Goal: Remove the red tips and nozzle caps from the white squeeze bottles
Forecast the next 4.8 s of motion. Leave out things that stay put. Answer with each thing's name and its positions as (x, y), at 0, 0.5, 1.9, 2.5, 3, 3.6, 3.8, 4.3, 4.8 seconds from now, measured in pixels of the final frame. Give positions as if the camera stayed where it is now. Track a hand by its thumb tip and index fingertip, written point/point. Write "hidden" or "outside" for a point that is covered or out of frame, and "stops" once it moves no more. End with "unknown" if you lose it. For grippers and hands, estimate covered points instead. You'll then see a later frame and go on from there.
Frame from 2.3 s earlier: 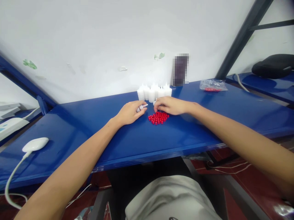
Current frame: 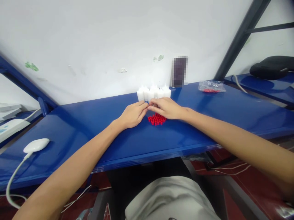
white nozzle cap: hidden hidden hidden hidden (144, 108) (140, 105) (142, 106) (143, 108) (145, 109)
small red tip: hidden hidden hidden hidden (150, 104) (141, 100) (145, 102) (147, 104) hidden
left hand: (147, 109)/(148, 112) (149, 107)/(148, 111) (146, 108)/(144, 113) (146, 108)/(143, 114) (146, 111)/(147, 108) (141, 105)/(144, 100) (145, 107)/(146, 105) (148, 109)/(147, 106) (148, 110)/(148, 110)
right hand: (148, 108)/(152, 109) (149, 106)/(152, 109) (161, 109)/(157, 112) (158, 111)/(156, 113) (151, 108)/(153, 110) (159, 93)/(159, 96) (161, 93)/(160, 95) (156, 97)/(156, 99) (148, 105)/(153, 111)

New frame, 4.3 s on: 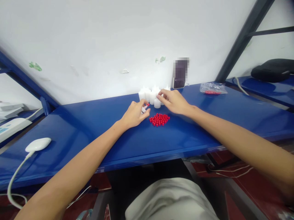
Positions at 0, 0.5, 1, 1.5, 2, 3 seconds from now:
white nozzle cap: (144, 109) (147, 110) (147, 112) (150, 114) stops
left hand: (150, 110)/(148, 107) (150, 111)/(150, 111) (146, 113)/(152, 113) (147, 115)/(158, 113) (147, 115)/(157, 113) (148, 115)/(155, 115)
right hand: (157, 98)/(158, 100) (150, 106)/(155, 112) (159, 106)/(163, 109) (161, 111)/(161, 112) (163, 111)/(161, 113) (162, 112)/(156, 114)

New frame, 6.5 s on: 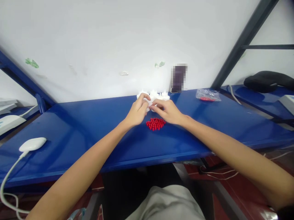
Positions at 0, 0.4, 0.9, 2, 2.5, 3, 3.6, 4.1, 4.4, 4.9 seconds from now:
white nozzle cap: (148, 105) (142, 101) hidden (167, 106) (166, 99) (163, 100) (162, 100) (157, 99) (156, 100) (155, 100)
left hand: (148, 105)/(150, 102) (146, 101)/(148, 100) (149, 109)/(152, 110) (137, 93)/(133, 107) (145, 118)/(146, 118) (146, 119)/(150, 120) (147, 120)/(152, 118) (145, 116)/(148, 117) (144, 115)/(143, 119) (148, 116)/(145, 121)
right hand: (152, 108)/(152, 111) (162, 97)/(161, 100) (158, 98)/(158, 99) (154, 107)/(163, 106) (158, 99)/(158, 94) (155, 102)/(155, 95) (157, 99)/(157, 99) (159, 98)/(157, 101) (162, 96)/(159, 99) (155, 102)/(153, 101)

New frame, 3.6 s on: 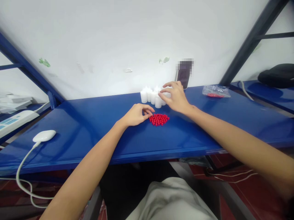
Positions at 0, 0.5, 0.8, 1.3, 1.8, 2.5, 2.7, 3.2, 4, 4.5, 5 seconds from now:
white nozzle cap: (165, 95) (160, 94) (159, 95) (158, 96) (158, 97) (157, 97) (159, 98) (162, 97) (171, 99) (170, 102) (162, 103)
white squeeze bottle: (158, 103) (158, 103) (158, 103) (158, 103) (158, 103) (157, 102) (159, 103) (162, 104) (173, 105) (172, 106) (166, 106)
left hand: (150, 115)/(155, 114) (148, 112)/(151, 112) (147, 110)/(146, 114) (150, 111)/(148, 116) (164, 120)/(167, 113) (167, 123)/(168, 117) (167, 123)/(168, 116) (167, 124)/(170, 116) (171, 129)/(173, 122) (171, 129)/(170, 129) (154, 102)/(154, 102)
right hand: (160, 94)/(160, 94) (162, 93)/(160, 96) (165, 91)/(162, 94) (158, 97)/(156, 96) (157, 99)/(156, 99) (157, 99)/(162, 105) (158, 99)/(163, 105) (160, 98)/(158, 98) (169, 98)/(169, 105) (168, 100)/(168, 107) (158, 100)/(163, 110)

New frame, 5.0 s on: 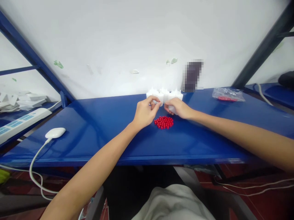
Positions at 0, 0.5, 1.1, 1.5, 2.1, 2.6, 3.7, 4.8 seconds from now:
white nozzle cap: (168, 105) (160, 106) hidden hidden (148, 111) hidden (151, 112) (151, 112)
white squeeze bottle: (172, 109) (166, 111) (168, 112) (170, 108) (168, 109) (166, 110) (166, 113) (166, 113)
left hand: (160, 104)/(159, 104) (161, 107)/(162, 106) (162, 111)/(165, 109) (151, 102)/(151, 103) (152, 109)/(155, 105) (154, 115)/(160, 117) (160, 109)/(163, 109) (159, 111)/(164, 104)
right hand: (164, 102)/(169, 113) (160, 104)/(166, 115) (161, 107)/(165, 115) (164, 99)/(163, 110) (162, 104)/(160, 110) (160, 104)/(161, 111) (160, 107)/(166, 115) (159, 106)/(161, 113)

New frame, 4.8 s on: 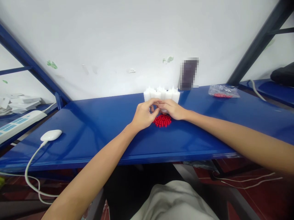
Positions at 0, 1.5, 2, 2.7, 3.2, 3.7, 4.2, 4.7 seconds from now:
white squeeze bottle: (164, 111) (166, 104) stops
left hand: (157, 109)/(162, 103) (145, 100)/(145, 100) (149, 107)/(152, 105) (155, 117)/(162, 118) (154, 117)/(161, 118) (154, 116)/(161, 118) (151, 116)/(156, 117) (149, 118)/(155, 119)
right hand: (157, 105)/(159, 112) (166, 101)/(162, 101) (160, 104)/(158, 103) (160, 104)/(163, 106) (159, 104)/(161, 106) stops

